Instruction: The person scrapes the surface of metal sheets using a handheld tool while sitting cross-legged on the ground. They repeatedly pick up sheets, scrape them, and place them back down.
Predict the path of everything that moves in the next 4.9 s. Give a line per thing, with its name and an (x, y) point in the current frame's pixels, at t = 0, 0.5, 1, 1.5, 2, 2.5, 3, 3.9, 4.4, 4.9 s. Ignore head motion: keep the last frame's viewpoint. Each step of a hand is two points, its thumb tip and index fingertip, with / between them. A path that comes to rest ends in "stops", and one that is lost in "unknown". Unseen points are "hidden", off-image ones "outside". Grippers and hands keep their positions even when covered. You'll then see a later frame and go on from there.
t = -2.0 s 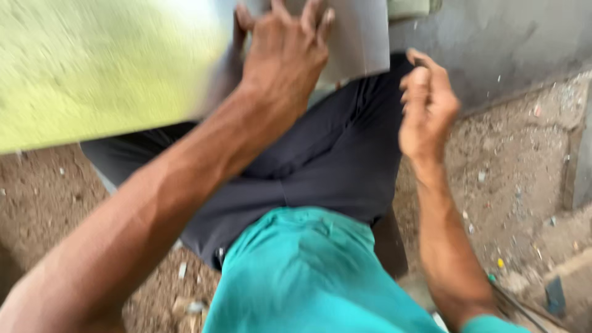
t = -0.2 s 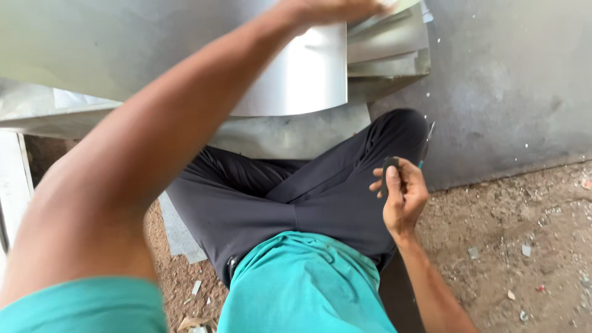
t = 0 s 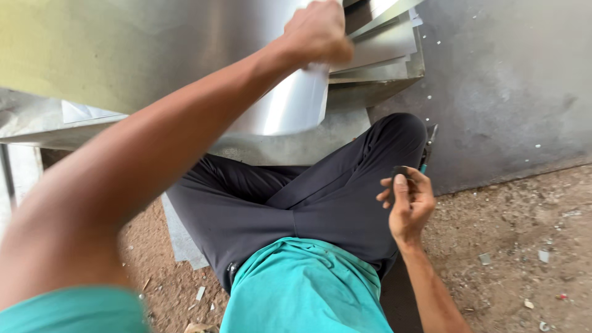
small dark metal scraping tool: (400, 179) (412, 154) (327, 98) (313, 113) (306, 211) (343, 147) (325, 148) (365, 156) (330, 112) (359, 185)
curved metal sheet: (166, 46) (187, 64) (186, 92) (188, 120) (188, 107) (211, 92) (204, 86) (203, 91) (189, 102) (211, 94)
left hand: (334, 57)/(330, 48) (159, 144)/(221, 125) (211, 148)/(234, 107) (219, 161)/(242, 123) (215, 165)/(243, 124) (243, 148)/(271, 112) (237, 147)/(268, 115) (235, 145)/(267, 115) (223, 146)/(253, 127) (215, 145)/(252, 136)
right hand: (399, 174)/(401, 166) (420, 143)/(403, 136) (313, 97)/(312, 85) (310, 116)/(297, 117) (300, 189)/(299, 185) (335, 140)/(340, 133) (313, 137)/(317, 133) (339, 150)/(344, 148) (339, 119)/(328, 112) (358, 178)/(339, 183)

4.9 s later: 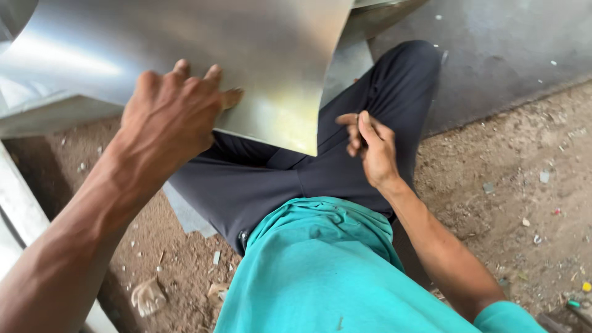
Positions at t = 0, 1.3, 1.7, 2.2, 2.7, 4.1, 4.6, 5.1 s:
small dark metal scraping tool: (360, 128) (429, 263) (400, 250) (408, 198) (361, 103) (360, 60) (410, 62) (344, 96)
curved metal sheet: (190, 46) (568, 175) (517, 271) (509, 260) stops
curved metal sheet: hidden hidden hidden outside outside hidden (203, 79) (207, 88)
left hand: (201, 104)/(240, 89) (434, 145)/(423, 128) (431, 218)/(440, 206) (356, 108)/(366, 93) outside unknown
right hand: (359, 120)/(338, 128) (420, 244)/(425, 251) (433, 236)/(426, 238) (412, 184)/(402, 173) (357, 110)/(345, 95) (360, 78)/(356, 76) (408, 69)/(413, 56) (360, 91)/(362, 78)

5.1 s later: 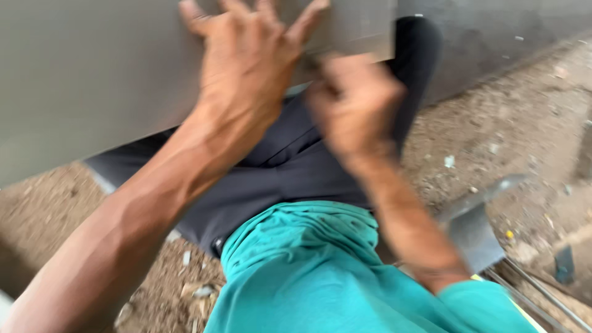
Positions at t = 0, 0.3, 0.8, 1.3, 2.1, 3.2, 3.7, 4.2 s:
small dark metal scraping tool: (317, 70) (449, 43) (313, 90) outside (380, 70) (327, 49) (331, 61) (331, 37)
curved metal sheet: (148, 60) (157, 52) (163, 42) (96, 36) outside (98, 15) outside (108, 8)
left hand: (260, 79)/outside (254, 89)/outside (246, 78)/outside (183, 79)/(250, 21) outside (156, 160)/(201, 114) (135, 127)/(185, 73) (180, 73)/(214, 17)
right hand: (334, 65)/(337, 50) (434, 44)/(430, 26) (331, 78)/(343, 63) outside (374, 69)/(380, 59) (306, 60)/(320, 60) (304, 70)/(323, 82) (329, 30)/(317, 12)

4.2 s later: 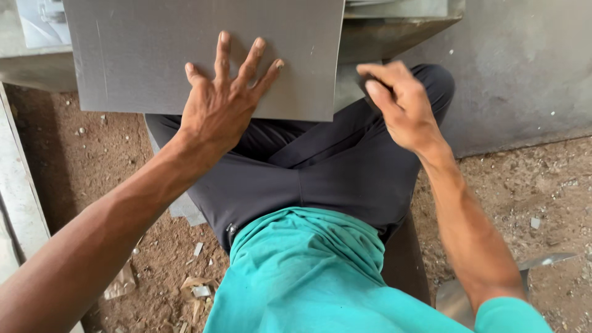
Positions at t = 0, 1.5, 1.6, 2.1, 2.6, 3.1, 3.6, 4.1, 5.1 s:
small dark metal scraping tool: (369, 89) (358, 96) (425, 94) (376, 114) (402, 115) (349, 43) (385, 126) (392, 118) (358, 19)
curved metal sheet: (204, 46) (213, 64) (214, 69) (212, 69) (214, 70) (190, 61) (155, 55) (163, 61) (178, 72)
left hand: (240, 101)/(277, 63) (277, 110)/(315, 52) (279, 104)/(312, 48) (275, 108)/(313, 56) (263, 107)/(309, 56) (238, 116)/(283, 70) (133, 140)/(205, 116) unknown
right hand: (368, 83)/(360, 69) (356, 74)/(359, 79) (424, 77)/(415, 78) (380, 112)/(387, 102) (390, 89)/(396, 84) (356, 52)/(349, 46) (386, 133)/(387, 126) (392, 114)/(388, 106) (382, 13)/(363, 16)

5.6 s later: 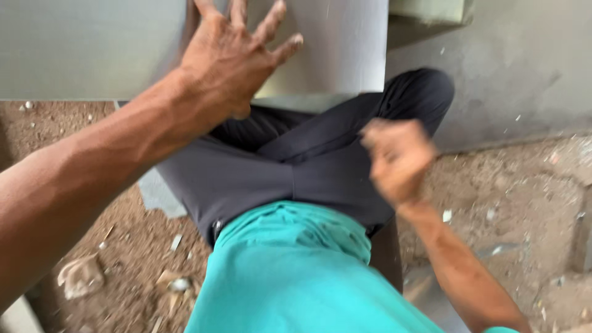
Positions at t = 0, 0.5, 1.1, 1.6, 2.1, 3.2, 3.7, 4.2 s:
small dark metal scraping tool: (369, 141) (414, 85) (374, 94) (446, 94) (340, 103) (376, 61) (401, 47) (245, 109)
curved metal sheet: (166, 42) (177, 46) (187, 75) (192, 63) (194, 66) (152, 27) (198, 2) outside
left hand: (241, 111)/(300, 34) (277, 101)/(340, 37) (291, 117)/(343, 45) (286, 111)/(351, 41) (291, 101)/(344, 44) (228, 85)/(299, 35) (177, 91)/(169, 82) outside
right hand: (372, 128)/(371, 129) (418, 60)/(423, 49) (368, 86)/(368, 73) (445, 103)/(442, 87) (351, 99)/(362, 87) (373, 22)/(349, 38) (369, 66)/(368, 61) (208, 74)/(213, 90)

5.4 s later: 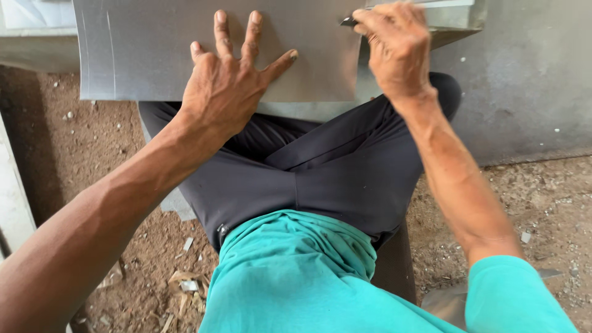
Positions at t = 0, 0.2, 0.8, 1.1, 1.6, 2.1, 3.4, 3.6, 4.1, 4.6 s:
small dark metal scraping tool: (352, 21) (355, 81) (371, 117) (359, 104) (402, 109) (354, 132) (365, 117) (355, 82) (381, 138) outside
curved metal sheet: (213, 37) (213, 44) (205, 45) (198, 48) (197, 41) (195, 48) (186, 36) outside (255, 21) (461, 252)
left hand: (252, 83)/(292, 49) (256, 85)/(293, 51) (246, 88)/(292, 56) (242, 94)/(287, 63) (226, 91)/(278, 62) (234, 94)/(286, 65) (201, 79)/(260, 68) (262, 161)/(266, 123) (167, 111)/(165, 113) (432, 211)/(418, 187)
right hand: (359, 27)/(356, 18) (360, 59)/(346, 58) (356, 126)/(356, 120) (347, 94)/(354, 87) (394, 113)/(393, 105) (353, 125)/(360, 114) (356, 114)/(341, 114) (368, 52)/(339, 71) (343, 142)/(372, 156) outside

